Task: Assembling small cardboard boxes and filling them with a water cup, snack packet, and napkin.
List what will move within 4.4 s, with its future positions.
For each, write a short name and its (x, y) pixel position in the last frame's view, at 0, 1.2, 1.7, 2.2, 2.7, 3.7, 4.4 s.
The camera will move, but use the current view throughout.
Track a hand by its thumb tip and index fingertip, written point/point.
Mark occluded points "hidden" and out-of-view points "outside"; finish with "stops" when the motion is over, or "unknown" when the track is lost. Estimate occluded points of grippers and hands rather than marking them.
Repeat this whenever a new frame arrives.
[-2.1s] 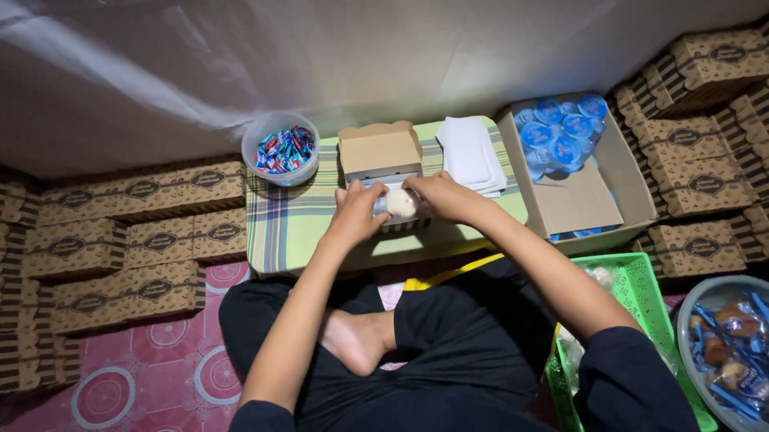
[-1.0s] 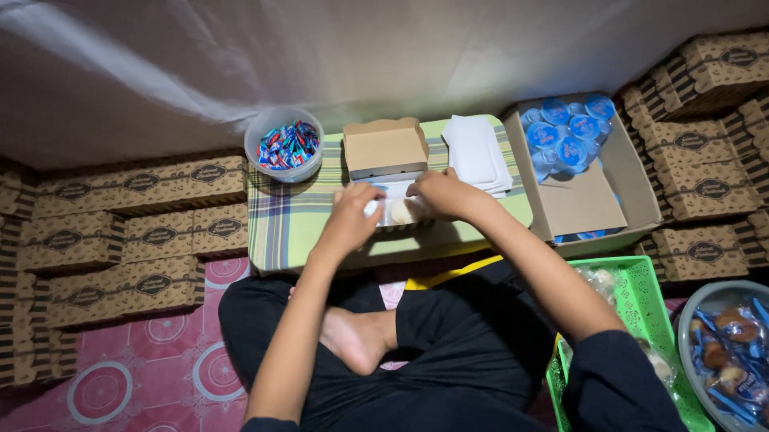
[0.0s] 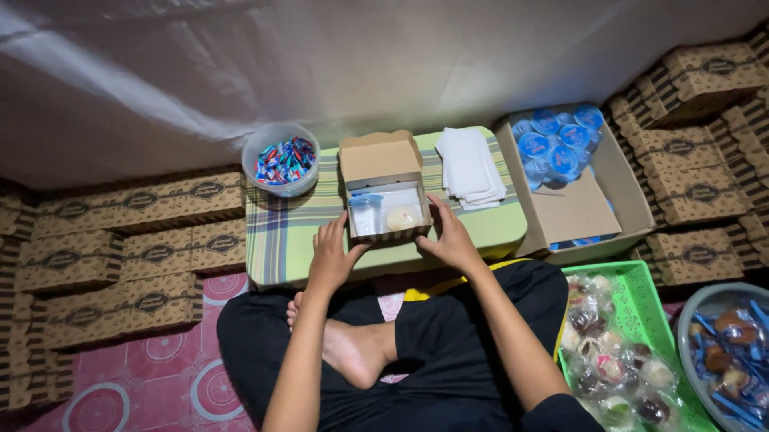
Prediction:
blue-labelled vanilla bread packet: hidden hidden hidden (618, 216) (392, 209) (378, 174) (381, 175)
left hand: (368, 247)/(346, 212) (354, 238)/(344, 213) (356, 236)/(346, 212) (368, 241)/(353, 216) (364, 214)/(372, 199) (348, 165)/(340, 161) (349, 170)/(348, 166)
right hand: (418, 242)/(427, 193) (725, 326)/(736, 320) (734, 386)/(738, 379) (622, 235)/(662, 224) (414, 216)/(400, 214) (400, 159)/(401, 149) (413, 166)/(415, 160)

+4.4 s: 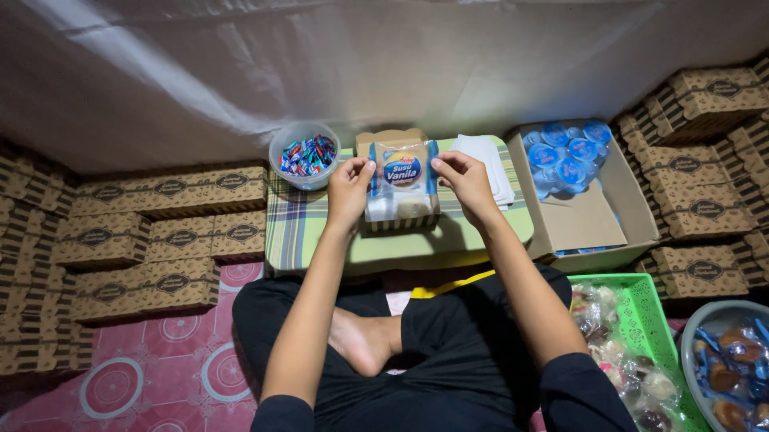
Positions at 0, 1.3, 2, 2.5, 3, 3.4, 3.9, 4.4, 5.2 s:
brown patterned cardboard snack box: (400, 202) (400, 202) (400, 202) (400, 202) (400, 202) (400, 202) (400, 202) (400, 202) (397, 184)
blue-labelled vanilla bread packet: (401, 169) (406, 172) (406, 177) (407, 177) (405, 182) stops
left hand: (372, 163)/(371, 161) (386, 171)/(380, 166) (383, 178)/(382, 172) (387, 181)/(385, 172) (394, 197)/(395, 181) (394, 199)/(395, 184) (392, 196)/(394, 188) (361, 170)/(348, 162) (360, 161)/(354, 143)
right hand: (432, 162)/(434, 158) (431, 165)/(434, 157) (430, 171)/(431, 163) (434, 177)/(433, 162) (418, 197)/(415, 180) (419, 199)/(416, 184) (420, 197)/(414, 183) (438, 161)/(439, 155) (435, 158)/(436, 138)

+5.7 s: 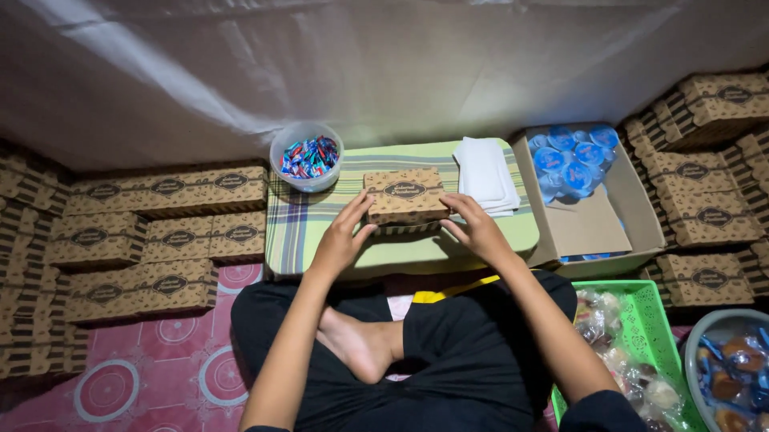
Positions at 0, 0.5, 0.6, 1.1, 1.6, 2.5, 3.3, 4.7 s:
brown patterned cardboard snack box: (405, 198) (406, 201) (406, 201) (405, 199) (404, 198) (401, 194) (392, 196) (296, 207)
left hand: (374, 228)/(374, 198) (376, 231)/(372, 199) (376, 231)/(373, 200) (374, 233)/(372, 203) (375, 236)/(372, 206) (405, 233)/(399, 191) (386, 222)/(371, 198) (301, 225)/(275, 234)
right hand: (443, 221)/(440, 195) (441, 222)/(441, 197) (440, 221)/(440, 198) (440, 224)/(439, 204) (438, 227)/(438, 207) (411, 227)/(410, 195) (422, 214)/(435, 188) (409, 219)/(406, 211)

